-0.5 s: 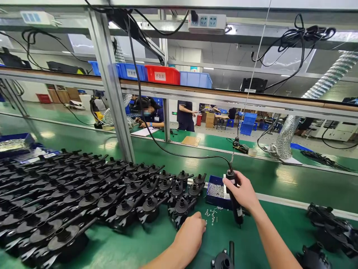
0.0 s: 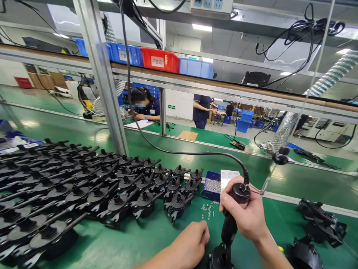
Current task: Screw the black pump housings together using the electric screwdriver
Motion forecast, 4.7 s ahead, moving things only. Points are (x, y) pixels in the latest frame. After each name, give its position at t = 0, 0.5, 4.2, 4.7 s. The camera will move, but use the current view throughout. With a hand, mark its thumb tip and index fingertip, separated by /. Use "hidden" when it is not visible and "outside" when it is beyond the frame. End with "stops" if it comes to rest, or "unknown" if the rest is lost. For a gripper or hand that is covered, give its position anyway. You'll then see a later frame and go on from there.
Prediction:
left hand: (203, 236)/(207, 243) (200, 264)/(202, 263) unknown
right hand: (221, 191)/(227, 195) (233, 191)/(238, 197) (223, 226)/(223, 206) (219, 199)/(223, 197)

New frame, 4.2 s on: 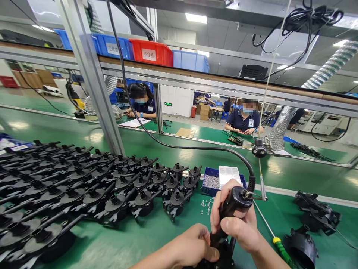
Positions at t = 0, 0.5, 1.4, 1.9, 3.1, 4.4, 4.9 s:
black pump housing: hidden (217, 256) (225, 248) (225, 248) (228, 246) (216, 246) (216, 246)
black electric screwdriver: (230, 214) (229, 207) (227, 203) (237, 204) (234, 210) (221, 210) (220, 211)
right hand: (221, 223)/(222, 202) (217, 196)/(221, 193) (216, 190)/(220, 190) (226, 188)/(230, 185) (222, 192)/(228, 189) (211, 197)/(212, 189) (235, 205)/(214, 189)

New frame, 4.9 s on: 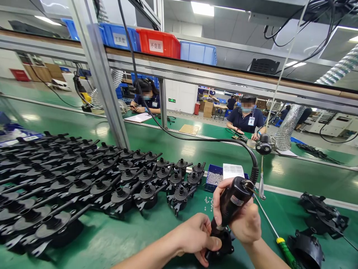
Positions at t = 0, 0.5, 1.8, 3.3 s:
black electric screwdriver: (229, 209) (230, 208) (246, 202) (235, 205)
left hand: (229, 250)/(210, 244) (226, 251)/(211, 238) (219, 230)/(213, 230) (222, 227)/(209, 235)
right hand: (245, 204)/(221, 187) (243, 202)/(222, 185) (233, 191)/(236, 184) (221, 200)/(222, 189)

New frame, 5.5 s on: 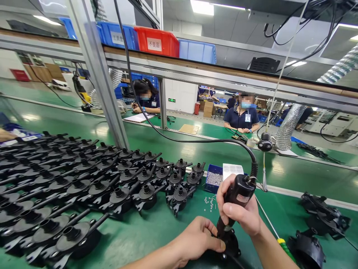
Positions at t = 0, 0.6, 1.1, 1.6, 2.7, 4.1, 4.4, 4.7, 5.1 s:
black pump housing: hidden (223, 250) (223, 250) (223, 250) (222, 256) (215, 243) (209, 245) (207, 250) (205, 238)
black electric screwdriver: (234, 207) (236, 208) (248, 204) (234, 204) (237, 210) (234, 204) (231, 203) (233, 204) (238, 203)
right hand: (223, 207)/(224, 192) (219, 211)/(220, 200) (230, 195)/(235, 191) (217, 196)/(222, 192) (221, 207)/(222, 197) (220, 196)/(223, 193) (217, 197)/(220, 192) (219, 197)/(222, 192) (231, 191)/(234, 187)

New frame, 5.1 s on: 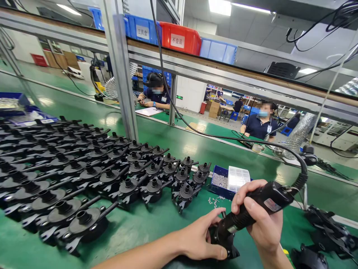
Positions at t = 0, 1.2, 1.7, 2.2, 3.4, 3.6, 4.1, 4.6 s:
black pump housing: (223, 241) (223, 236) (223, 240) hidden (228, 219) (228, 219) (229, 218) (229, 224)
black electric screwdriver: (253, 209) (242, 215) (243, 211) (243, 216) (256, 197) (248, 195) (252, 197) (259, 200)
left hand: outside/(228, 212) outside/(239, 216) outside/(230, 226) unknown
right hand: (247, 196)/(248, 192) (233, 218)/(234, 208) (229, 200)/(235, 199) (230, 206)/(234, 202) (246, 184)/(250, 184) (237, 179)/(243, 178) (241, 187)/(245, 187) (248, 184)/(253, 185)

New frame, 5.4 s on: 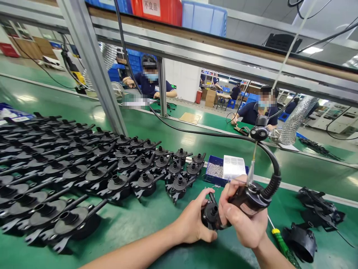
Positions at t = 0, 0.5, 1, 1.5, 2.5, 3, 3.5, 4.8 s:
black pump housing: (211, 215) (212, 217) (219, 232) (219, 234) (219, 227) (219, 230) (219, 233) (212, 216)
black electric screwdriver: (244, 203) (242, 202) (245, 193) (236, 198) (260, 203) (237, 214) (242, 217) (257, 196)
left hand: (215, 241)/(216, 192) (218, 245)/(217, 196) (230, 263)/(219, 204) (228, 265)/(223, 215) outside/(219, 200) unknown
right hand: (223, 199)/(227, 197) (229, 187)/(231, 186) (233, 178)/(238, 178) (218, 190)/(222, 188) (247, 186)/(254, 185) (224, 208)/(223, 207) (228, 199)/(225, 199) (248, 175)/(244, 174)

